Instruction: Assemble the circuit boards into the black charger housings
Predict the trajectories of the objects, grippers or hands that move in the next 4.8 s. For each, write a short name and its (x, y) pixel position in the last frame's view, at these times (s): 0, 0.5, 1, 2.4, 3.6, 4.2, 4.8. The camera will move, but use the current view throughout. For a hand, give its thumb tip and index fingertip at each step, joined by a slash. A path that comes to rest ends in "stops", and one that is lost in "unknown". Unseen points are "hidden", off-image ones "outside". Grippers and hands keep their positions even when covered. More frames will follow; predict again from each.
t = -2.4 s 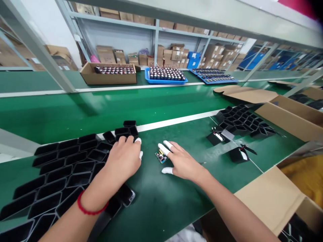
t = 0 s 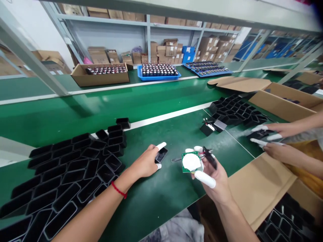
green circuit board with white pad and plug cover: (192, 162) (185, 162) (178, 160) (177, 161) (176, 161) (174, 162) (172, 157)
black charger housing: (161, 155) (170, 158) (168, 160) (170, 162) (173, 161) (170, 162) (168, 160)
left hand: (157, 165)/(162, 145) (180, 173)/(173, 146) (175, 171)/(176, 147) (179, 174)/(179, 153) (176, 171)/(175, 149) (176, 169)/(175, 148) (178, 169)/(175, 146)
right hand: (195, 173)/(199, 157) (192, 187)/(200, 150) (184, 184)/(190, 151) (184, 183)/(188, 154) (170, 172)/(177, 146) (174, 159)/(171, 152) (172, 159)/(170, 151)

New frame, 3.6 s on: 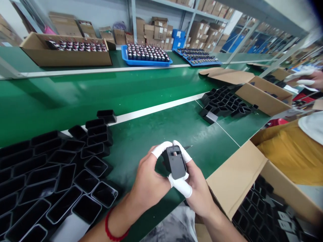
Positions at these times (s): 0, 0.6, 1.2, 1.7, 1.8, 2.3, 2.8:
green circuit board with white pad and plug cover: (175, 161) (176, 163) (172, 157) (173, 158) (173, 157) (177, 153) (175, 163)
black charger housing: (172, 161) (170, 163) (167, 161) (167, 160) (168, 158) (174, 159) (176, 168)
left hand: (174, 171)/(173, 147) (174, 170)/(174, 146) (176, 169)/(172, 143) (176, 168)/(172, 143) (176, 166)/(169, 143) (179, 167)/(171, 143) (175, 167)/(177, 147)
right hand: (168, 175)/(175, 143) (175, 161)/(169, 152) (173, 162)/(168, 151) (176, 156)/(167, 152) (179, 157)/(172, 149) (188, 154)/(183, 150) (181, 159)/(174, 156)

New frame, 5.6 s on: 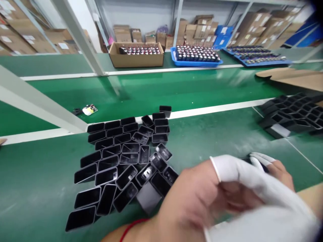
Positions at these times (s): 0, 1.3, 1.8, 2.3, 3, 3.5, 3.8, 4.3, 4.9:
green circuit board with white pad and plug cover: (89, 110) (89, 110) (125, 100) hidden outside (321, 170) outside (315, 168) (321, 165)
black charger housing: (171, 176) (221, 182) (223, 181) (224, 180) (261, 165) (253, 164) (252, 165) (250, 164) (250, 164)
left hand: (232, 207)/(242, 205) (222, 185)/(218, 173) unknown
right hand: (258, 164)/(250, 156) (161, 112)/(154, 106) (127, 109)/(126, 107) (270, 111)/(242, 104) (311, 208)/outside (283, 195)/(314, 167) (286, 198)/outside (276, 195)/(320, 143) (275, 193)/(322, 140)

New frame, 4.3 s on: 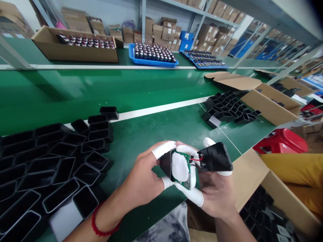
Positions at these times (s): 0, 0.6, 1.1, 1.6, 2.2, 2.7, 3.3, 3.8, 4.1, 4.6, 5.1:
green circuit board with white pad and plug cover: (181, 167) (179, 165) (175, 162) (176, 161) (178, 167) (168, 158) (177, 163) (178, 165) (179, 165) (176, 166) (176, 166)
black charger housing: (167, 165) (168, 164) (168, 160) (169, 162) (170, 166) (160, 159) (165, 164) (167, 166) stops
black tweezers: hidden hidden hidden hidden hidden (174, 153) (257, 196) (224, 187) (227, 187) (225, 184) (224, 182)
left hand: (179, 175)/(184, 149) (179, 178)/(182, 148) (182, 178)/(174, 145) (178, 175)/(175, 148) (179, 176)/(177, 151) (169, 154)/(169, 146) (181, 163)/(177, 143) (183, 169)/(183, 149) (183, 169)/(183, 151) (182, 168)/(181, 151) (181, 167)/(180, 150)
right hand: (176, 193)/(203, 139) (175, 192)/(205, 136) (171, 194)/(191, 143) (180, 165)/(169, 152) (180, 172)/(170, 151) (190, 158)/(183, 152) (215, 205)/(223, 196) (189, 189)/(194, 185) (195, 186)/(198, 183) (193, 186)/(195, 184) (194, 183)/(196, 181)

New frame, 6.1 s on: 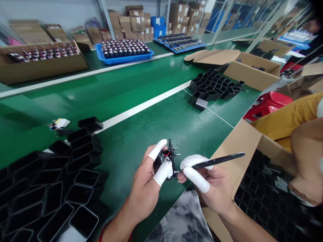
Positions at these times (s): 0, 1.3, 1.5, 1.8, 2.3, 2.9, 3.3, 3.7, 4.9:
green circuit board with white pad and plug cover: (166, 161) (166, 156) (168, 157) (170, 148) (216, 114) stops
black charger housing: (161, 163) (162, 160) (163, 160) (169, 152) (213, 117) stops
black tweezers: (211, 163) (159, 136) stops
green circuit board with white pad and plug cover: (61, 124) (61, 124) (61, 124) (61, 124) (61, 124) (112, 93) (104, 74) (129, 89) (187, 128)
black charger housing: (90, 124) (90, 124) (90, 124) (90, 124) (90, 124) (109, 130) (121, 134) (132, 138) (142, 142)
green circuit board with white pad and plug cover: hidden outside outside outside outside outside outside outside (119, 121)
left hand: (169, 160)/(168, 144) (170, 169)/(162, 143) (174, 165)/(163, 143) (173, 172)/(167, 145) (100, 144)/(98, 138) (86, 129)/(98, 126) (113, 126)/(121, 125) (127, 146)/(136, 127) (122, 122)/(118, 118)
right hand: (185, 172)/(186, 169) (161, 156)/(152, 154) (190, 149)/(172, 141) (178, 149)/(175, 138) (213, 107)/(217, 103) (125, 104)/(124, 102) (133, 88)/(131, 87) (156, 110)/(155, 107) (198, 141)/(189, 125)

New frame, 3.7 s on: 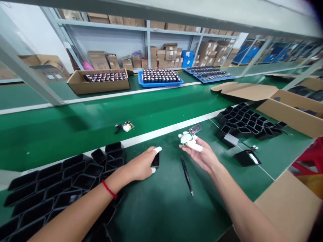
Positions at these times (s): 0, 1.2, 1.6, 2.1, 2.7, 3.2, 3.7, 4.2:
green circuit board with white pad and plug cover: (187, 139) (240, 181) (245, 204) (230, 236) (207, 226) (208, 222) (207, 222) (204, 218)
black charger housing: (156, 159) (163, 166) (166, 165) (183, 192) (183, 200) (184, 202) (185, 202) (185, 195)
green circuit board with white pad and plug cover: (127, 126) (148, 142) (146, 160) stops
left hand: (152, 168)/(162, 150) (149, 141)/(146, 136) (169, 175)/(172, 157) (209, 226)/(194, 178) (203, 224)/(207, 187) (204, 224)/(208, 189) (202, 223)/(205, 188) (206, 224)/(197, 181)
right hand: (188, 142)/(186, 136) (238, 194)/(223, 168) (221, 201)/(223, 169) outside/(242, 201) outside/(214, 190) (207, 241)/(217, 195) outside/(213, 194) outside/(207, 178)

